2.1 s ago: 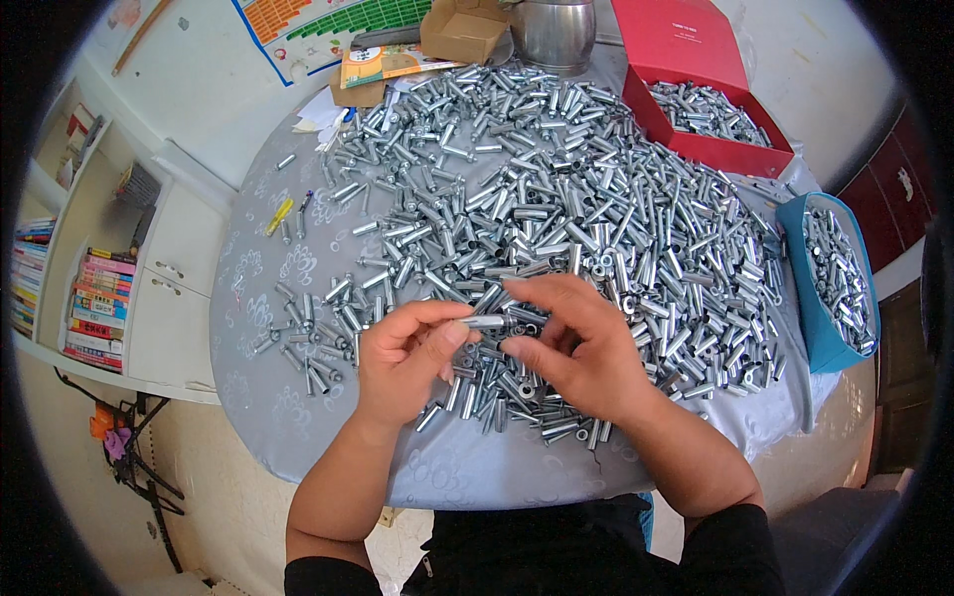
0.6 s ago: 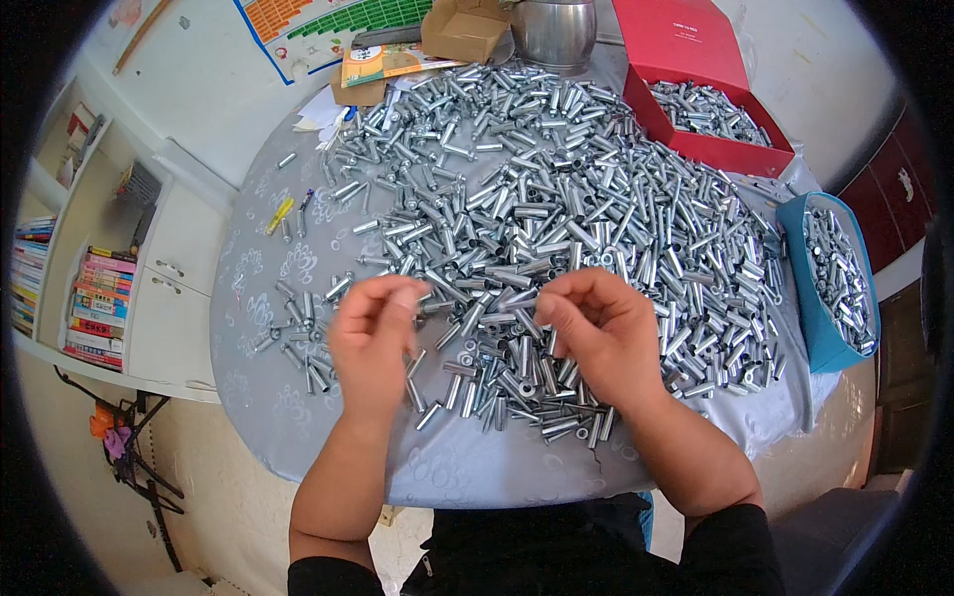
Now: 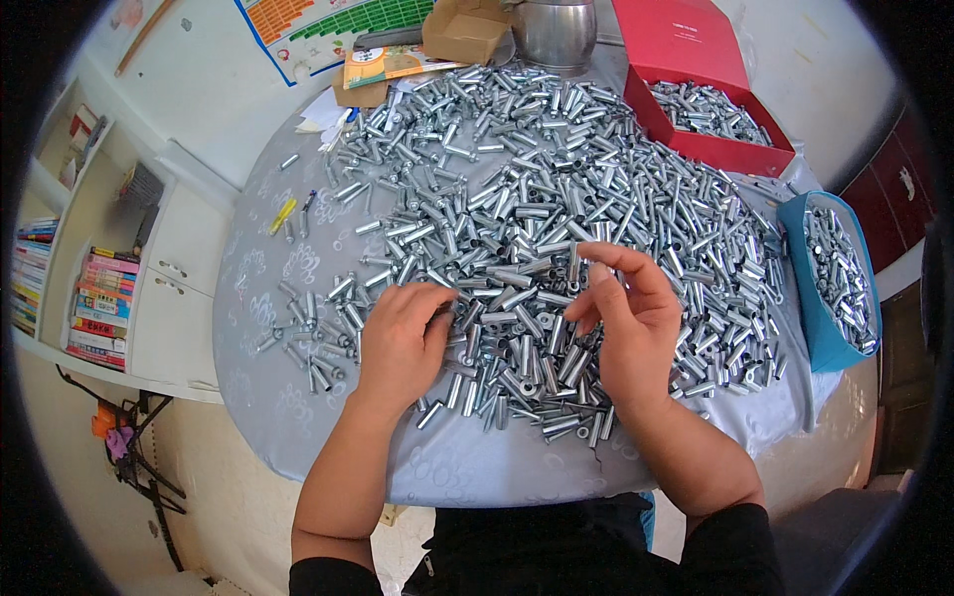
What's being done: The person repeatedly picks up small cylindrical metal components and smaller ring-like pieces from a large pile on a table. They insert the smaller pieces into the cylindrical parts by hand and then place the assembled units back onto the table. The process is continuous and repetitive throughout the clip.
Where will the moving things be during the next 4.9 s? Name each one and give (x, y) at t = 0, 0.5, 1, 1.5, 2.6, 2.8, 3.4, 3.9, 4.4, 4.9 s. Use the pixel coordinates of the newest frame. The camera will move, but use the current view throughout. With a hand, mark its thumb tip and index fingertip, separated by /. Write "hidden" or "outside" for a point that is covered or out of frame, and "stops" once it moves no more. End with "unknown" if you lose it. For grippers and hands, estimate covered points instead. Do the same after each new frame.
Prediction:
left hand: (441, 316)/(448, 292) (474, 333)/(470, 308) (477, 337)/(476, 320) (474, 334)/(476, 322) (462, 325)/(473, 344) (461, 323)/(473, 341) (458, 321)/(472, 337) (456, 319)/(470, 335) stops
right hand: (597, 271)/(591, 253) (518, 332)/(518, 331) (522, 332)/(525, 329) (522, 336)/(523, 330) (519, 346)/(517, 320) (518, 345)/(519, 314) (516, 347)/(518, 311) (517, 345)/(515, 314) (515, 347)/(518, 315) (517, 339)/(519, 321)

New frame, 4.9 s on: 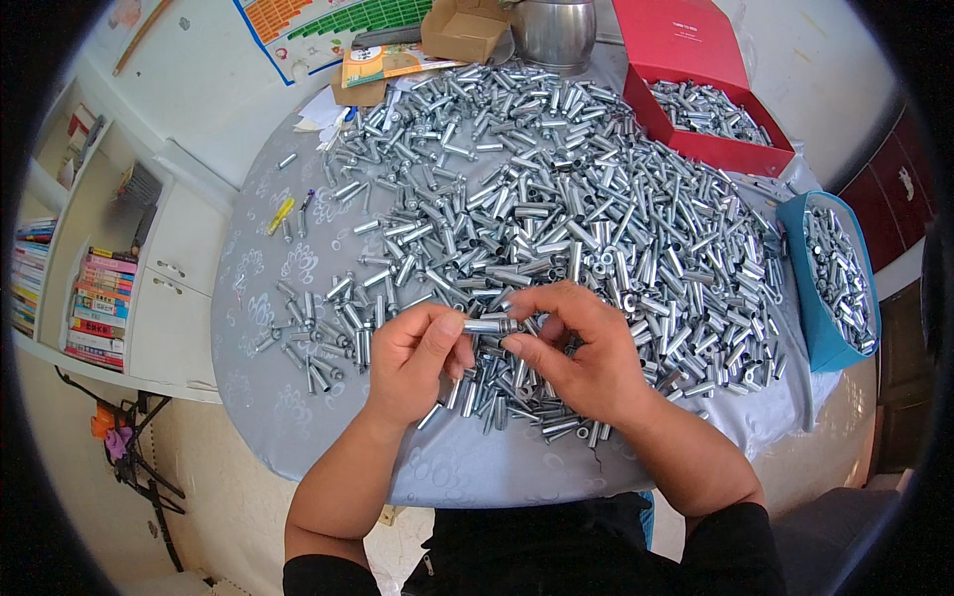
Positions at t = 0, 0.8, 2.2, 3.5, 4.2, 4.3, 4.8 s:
left hand: (451, 317)/(467, 331) (460, 324)/(469, 311) (389, 294)/(393, 284) (486, 344)/(484, 318) (466, 327)/(478, 319) stops
right hand: (517, 339)/(519, 321) (528, 330)/(527, 295) (618, 259)/(621, 241) (520, 332)/(525, 333) (519, 343)/(517, 308) stops

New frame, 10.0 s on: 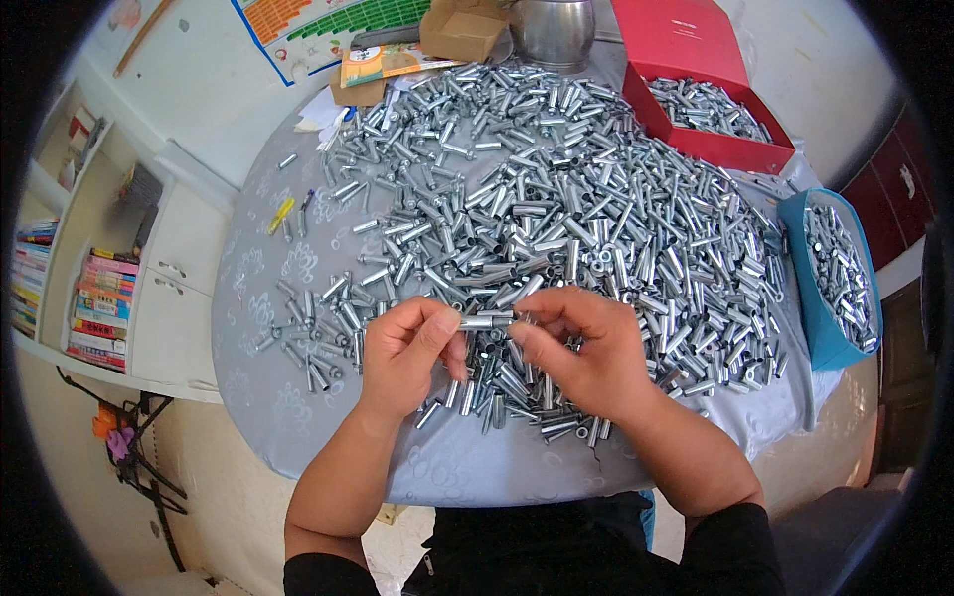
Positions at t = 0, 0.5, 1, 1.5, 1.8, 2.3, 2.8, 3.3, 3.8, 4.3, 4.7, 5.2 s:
silver metal sleeve anchor: (477, 322) (487, 322) (530, 280) hidden hidden hidden hidden hidden hidden hidden hidden hidden
silver threaded bolt: hidden (455, 327) (462, 307) (497, 328) (420, 296) hidden hidden hidden hidden hidden hidden hidden
left hand: (453, 325)/(462, 318) (466, 331)/(476, 312) (445, 309)/(459, 304) (473, 329)/(479, 318) (417, 295)/(415, 284) (416, 307)/(414, 273) (439, 319)/(434, 306) (475, 339)/(476, 312) (469, 334)/(473, 315) (468, 335)/(473, 311) (481, 341)/(484, 320) (466, 334)/(468, 313)
right hand: (522, 336)/(526, 308) (526, 325)/(524, 310) (541, 301)/(543, 276) (519, 330)/(522, 323) (553, 291)/(555, 289) (595, 266)/(599, 236) (570, 276)/(564, 262) (517, 328)/(521, 325) (510, 336)/(510, 317) (512, 335)/(513, 308) (517, 324)/(518, 309) (518, 326)/(517, 304)

